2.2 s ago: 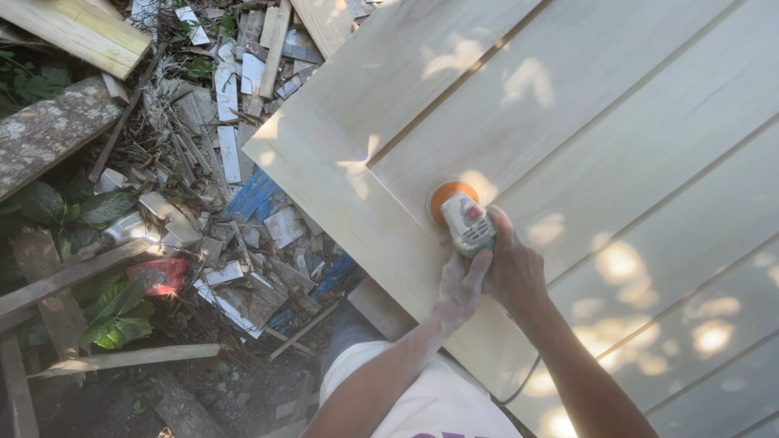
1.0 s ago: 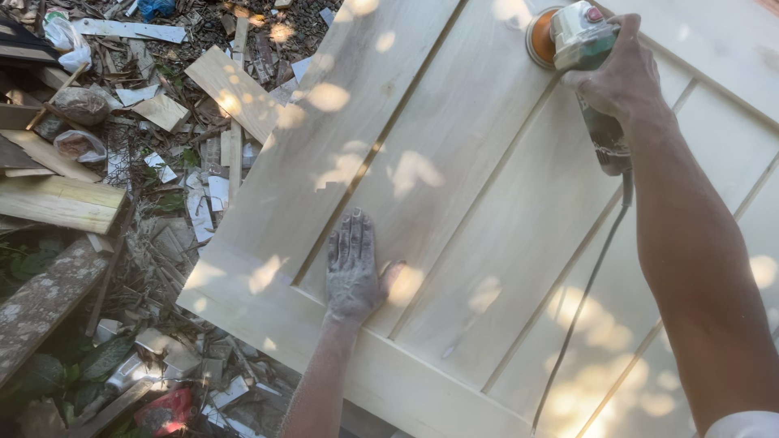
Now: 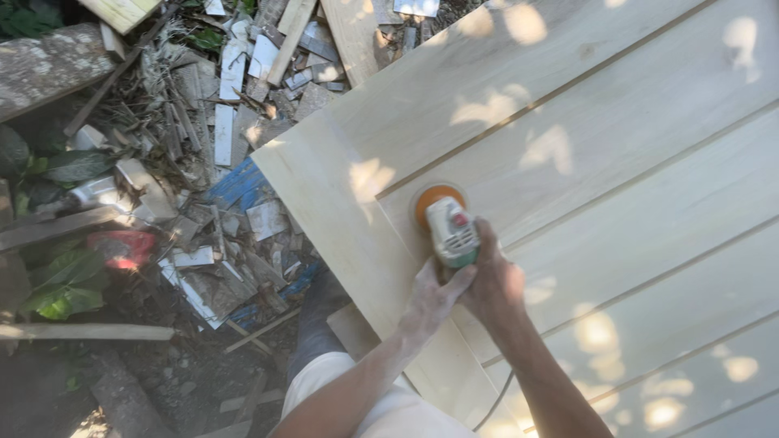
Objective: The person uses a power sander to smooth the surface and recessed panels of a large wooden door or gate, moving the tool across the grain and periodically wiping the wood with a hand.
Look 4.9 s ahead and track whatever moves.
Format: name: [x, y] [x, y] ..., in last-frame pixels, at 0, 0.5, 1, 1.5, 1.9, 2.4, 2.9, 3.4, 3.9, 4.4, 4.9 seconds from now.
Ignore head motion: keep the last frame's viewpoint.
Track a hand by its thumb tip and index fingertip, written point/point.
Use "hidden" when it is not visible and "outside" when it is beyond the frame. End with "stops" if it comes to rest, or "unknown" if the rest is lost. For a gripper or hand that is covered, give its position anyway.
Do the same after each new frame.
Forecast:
corded power sander with orange disc: [455, 241] [585, 181] [731, 74] [608, 139] [456, 223] [469, 203] [429, 232] [473, 200] [453, 227] [531, 174] [466, 218]
left hand: [474, 270]/[455, 250] [482, 277]/[475, 237] [522, 237]/[515, 183] [566, 240]/[549, 214] [472, 247]/[464, 232] [485, 223]/[471, 205] [449, 256]/[439, 230] [491, 224]/[478, 203] [477, 248]/[464, 220] [550, 197]/[535, 181] [490, 241]/[482, 221]
right hand: [448, 270]/[483, 219] [563, 207]/[614, 164] [693, 98]/[768, 65] [587, 163]/[643, 119] [453, 255]/[485, 200] [456, 229]/[496, 183] [433, 265]/[458, 211] [468, 232]/[503, 181] [454, 255]/[486, 204] [514, 203]/[564, 160] [476, 253]/[499, 193]

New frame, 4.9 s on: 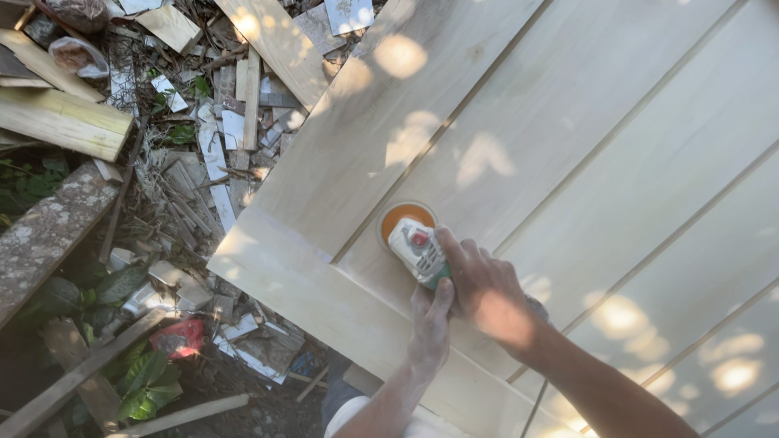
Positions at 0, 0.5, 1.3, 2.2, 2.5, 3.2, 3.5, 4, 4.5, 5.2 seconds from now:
corded power sander with orange disc: [424, 258] [509, 168] [633, 17] [619, 61] [659, 0] outside outside outside [631, 136] outside
left hand: [450, 280]/[445, 251] [537, 185]/[524, 162] [664, 25]/[613, 57] [669, 67]/[619, 58] [709, 1]/[654, 27] outside outside outside/[705, 44] [645, 185]/[611, 165] [603, 92]/[580, 23]
right hand: [446, 290]/[447, 225] [515, 219]/[532, 138] [610, 59]/outside [613, 101]/[654, 35] [653, 42]/outside outside outside [717, 37]/outside [619, 170]/[678, 104] [710, 48]/outside

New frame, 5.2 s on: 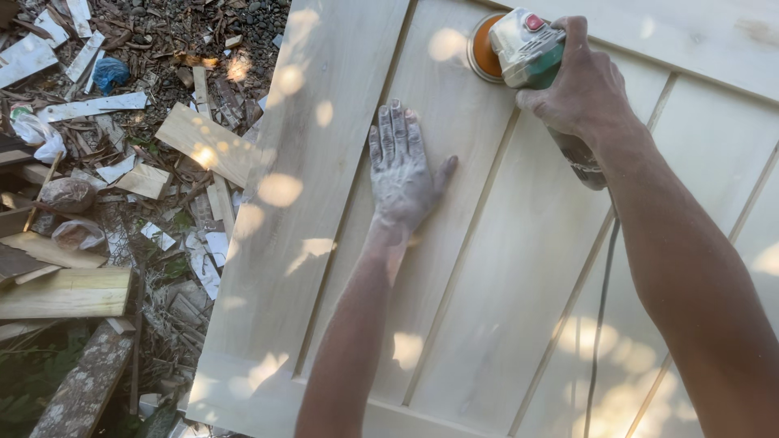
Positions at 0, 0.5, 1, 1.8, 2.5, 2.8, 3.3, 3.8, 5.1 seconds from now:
corded power sander with orange disc: [534, 55] [530, 160] [431, 342] [419, 372] [502, 159] [511, 106] [439, 224] [381, 418] [374, 428]
left hand: [450, 162]/[406, 115] [455, 293]/[431, 237] [371, 420]/[334, 381] [371, 399]/[334, 350] [454, 245]/[409, 197] [481, 228]/[444, 182] [454, 324]/[441, 291] outside/[409, 420] [313, 423]/[263, 414]
right hand: [520, 102]/[561, 27] [521, 201]/[557, 135] [437, 375]/[446, 319] [433, 406]/[435, 346] [501, 198]/[523, 137] [502, 145]/[531, 87] [437, 255]/[455, 202] outside/[388, 397] outside/[379, 393]

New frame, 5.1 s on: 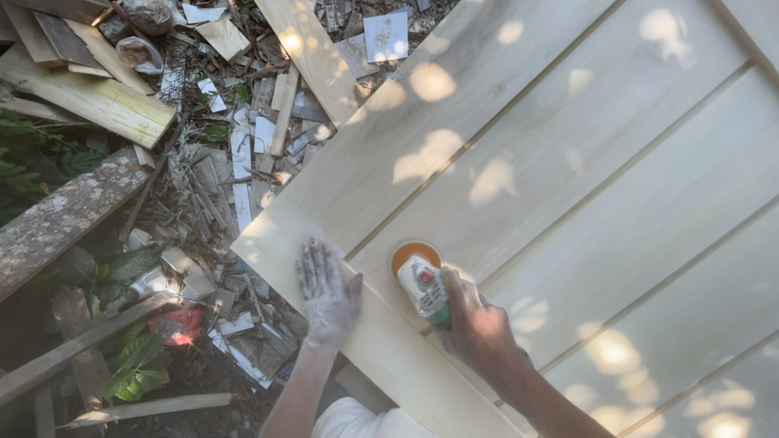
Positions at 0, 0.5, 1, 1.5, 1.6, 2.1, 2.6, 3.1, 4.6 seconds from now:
corded power sander with orange disc: [427, 293] [558, 162] [378, 231] [360, 241] [387, 219] [362, 235] [485, 159] [632, 33] [431, 152]
left hand: [362, 273]/[325, 243] [388, 196]/[356, 153] [264, 215]/[265, 217] [259, 212]/[260, 211] [256, 211]/[258, 208] [278, 225]/[250, 200] [397, 215]/[365, 169] [490, 134]/[465, 78] [349, 240]/[329, 206]
right hand: [442, 318]/[450, 265] [527, 193]/[581, 147] [380, 266]/[393, 208] [368, 268]/[378, 217] [386, 249]/[405, 197] [373, 256]/[380, 205] [485, 192]/[507, 136] [606, 79]/[665, 10] [424, 184]/[453, 131]

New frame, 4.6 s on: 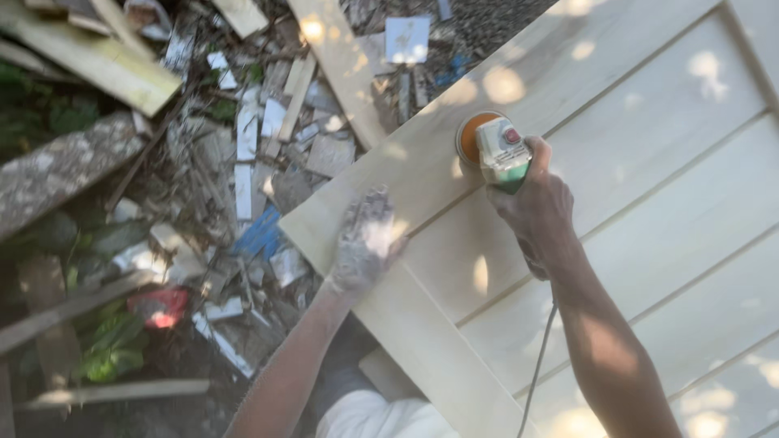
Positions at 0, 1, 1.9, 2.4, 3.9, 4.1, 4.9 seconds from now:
corded power sander with orange disc: [504, 159] [358, 204] [580, 52] [541, 77] [432, 189] [389, 239] [536, 133]
left hand: [401, 235]/[386, 199] [302, 185]/[307, 196] [330, 179]/[324, 181] [453, 168]/[431, 121] [424, 262]/[426, 242] [394, 275]/[410, 266] [538, 183]/[530, 175]
right hand: [492, 189]/[530, 142] [366, 229]/[386, 174] [561, 93]/[606, 40] [536, 114]/[571, 59] [426, 218]/[452, 170] [390, 262]/[410, 215] [537, 162]/[568, 110]

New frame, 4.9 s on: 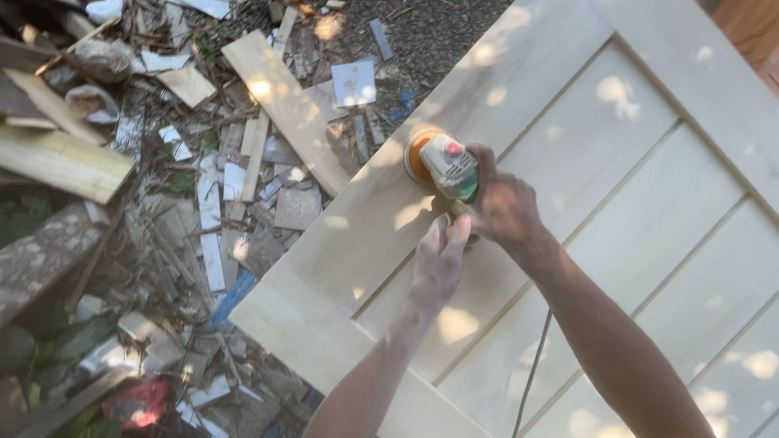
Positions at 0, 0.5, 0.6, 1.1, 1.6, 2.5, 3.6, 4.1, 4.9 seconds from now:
corded power sander with orange disc: [454, 172] [605, 43] [628, 23] [587, 93] [376, 290] [495, 209] [624, 84] [390, 274] [277, 349]
left hand: [464, 221]/[460, 210] [473, 204]/[451, 154] [481, 196]/[457, 143] [484, 229]/[473, 181] [387, 333]/[400, 310] [493, 261]/[489, 247] [496, 185]/[473, 155] [386, 353]/[391, 329] [291, 370]/[302, 339]
right hand: [461, 199]/[477, 146] [589, 86]/[637, 22] [605, 66]/[657, 9] [559, 126]/[609, 77] [393, 321]/[399, 265] [493, 243]/[522, 190] [566, 109]/[609, 67] [386, 308]/[414, 259] [269, 384]/[286, 334]

